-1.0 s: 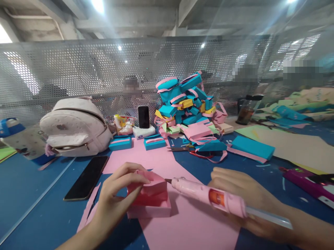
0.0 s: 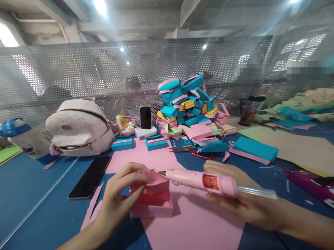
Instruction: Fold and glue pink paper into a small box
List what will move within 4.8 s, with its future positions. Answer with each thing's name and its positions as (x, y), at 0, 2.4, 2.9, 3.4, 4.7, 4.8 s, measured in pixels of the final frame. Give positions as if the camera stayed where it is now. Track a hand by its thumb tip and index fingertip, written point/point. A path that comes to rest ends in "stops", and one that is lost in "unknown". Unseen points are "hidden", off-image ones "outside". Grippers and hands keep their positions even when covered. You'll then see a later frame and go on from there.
small pink paper box: (152, 197) (152, 197) (151, 197) (152, 198) (166, 194) (168, 196)
pink hot glue gun: (208, 183) hidden (225, 150) hidden (245, 180) (245, 180)
left hand: (144, 182)/(151, 185) (143, 179)/(151, 182) (141, 178)/(149, 180) (141, 178)/(148, 180) (148, 184)/(145, 180) (148, 188)/(146, 185)

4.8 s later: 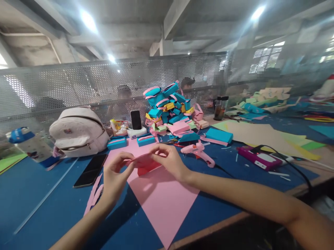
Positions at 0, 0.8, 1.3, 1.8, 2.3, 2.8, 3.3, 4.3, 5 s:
small pink paper box: (147, 164) (148, 171) (148, 173) (148, 172) (149, 170) stops
left hand: (135, 161)/(134, 160) (139, 173)/(140, 173) (141, 175)/(142, 176) (141, 175)/(142, 177) (140, 173)/(139, 174) stops
right hand: (148, 155)/(149, 155) (151, 167)/(151, 169) (150, 170)/(150, 172) (151, 170)/(151, 172) (151, 166)/(152, 167) (152, 165)/(152, 166) (152, 163)/(153, 164) (151, 167)/(152, 167) (151, 166)/(153, 166)

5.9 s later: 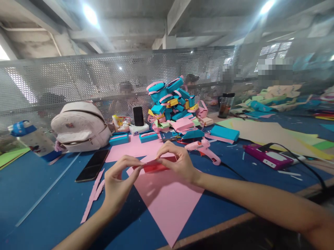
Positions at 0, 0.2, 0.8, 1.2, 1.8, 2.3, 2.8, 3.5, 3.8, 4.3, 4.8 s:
left hand: (141, 167)/(142, 167) (141, 166)/(142, 167) (144, 170)/(146, 170) (145, 172)/(148, 172) (145, 172)/(148, 172) (146, 173)/(149, 173) (146, 173)/(149, 172) (145, 170)/(147, 169) (145, 169)/(147, 169) (143, 169)/(144, 169) (142, 168)/(143, 169)
right hand: (156, 159)/(158, 160) (156, 159)/(158, 161) (154, 168)/(155, 166) (154, 169)/(155, 168) (153, 169)/(155, 168) (153, 171)/(155, 170) (153, 170)/(156, 169) (155, 165)/(157, 166) (155, 165)/(157, 165) (156, 163)/(158, 163) (156, 161)/(158, 162)

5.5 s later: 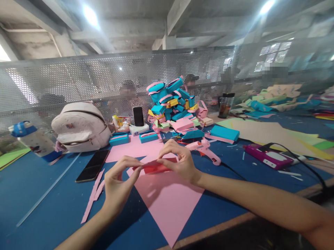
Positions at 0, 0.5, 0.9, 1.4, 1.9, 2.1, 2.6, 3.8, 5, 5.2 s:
left hand: (142, 167)/(142, 167) (143, 168)/(145, 169) (143, 169)/(145, 169) (144, 171)/(146, 172) (145, 171)/(147, 172) (144, 170)/(146, 169) (141, 167)/(142, 167) (142, 169)/(144, 168) (146, 173)/(149, 173) (146, 173)/(149, 173)
right hand: (158, 159)/(160, 160) (156, 162)/(158, 163) (156, 164)/(157, 164) (154, 168)/(155, 167) (154, 169)/(155, 168) (155, 166)/(156, 166) (156, 161)/(158, 161) (156, 163)/(157, 163) (153, 171)/(154, 169) (154, 171)/(154, 170)

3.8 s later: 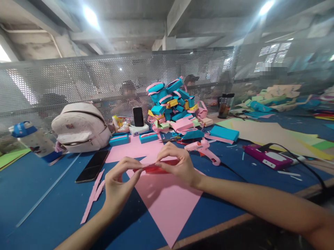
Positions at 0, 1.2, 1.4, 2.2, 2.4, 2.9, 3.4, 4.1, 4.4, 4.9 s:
small pink paper box: (153, 166) (155, 168) (155, 168) (152, 165) (153, 164) (139, 153) stops
left hand: (142, 169)/(144, 169) (145, 174)/(149, 173) (146, 173)/(149, 173) (142, 168)/(143, 167) (139, 165)/(140, 164) (124, 149)/(122, 148) (124, 150)/(122, 148) (125, 151)/(123, 149) stops
right hand: (155, 163)/(157, 163) (153, 171)/(154, 170) (153, 171)/(153, 170) (156, 161)/(157, 162) (157, 157)/(159, 158) (158, 153)/(163, 155) (152, 164)/(159, 165) (153, 167)/(148, 170) (154, 165)/(146, 169) (149, 172)/(151, 171)

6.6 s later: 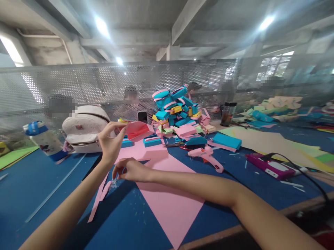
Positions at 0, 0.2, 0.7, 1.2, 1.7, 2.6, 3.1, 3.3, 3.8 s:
small pink paper box: (139, 131) (139, 132) (139, 136) (151, 148) (153, 149) (154, 152) (154, 156) stops
left hand: (126, 127)/(128, 126) (126, 128)/(128, 127) (129, 131)/(131, 130) (146, 141)/(145, 138) (142, 143)/(142, 145) (144, 145)/(142, 149) (149, 148)/(147, 147) stops
right hand: (119, 177)/(114, 179) (112, 175)/(111, 179) (125, 162)/(119, 165) (150, 137)/(150, 138) (155, 136)/(154, 136) (154, 139)/(153, 140) (151, 143)/(152, 144) (151, 145)/(151, 145) (151, 146)/(150, 145)

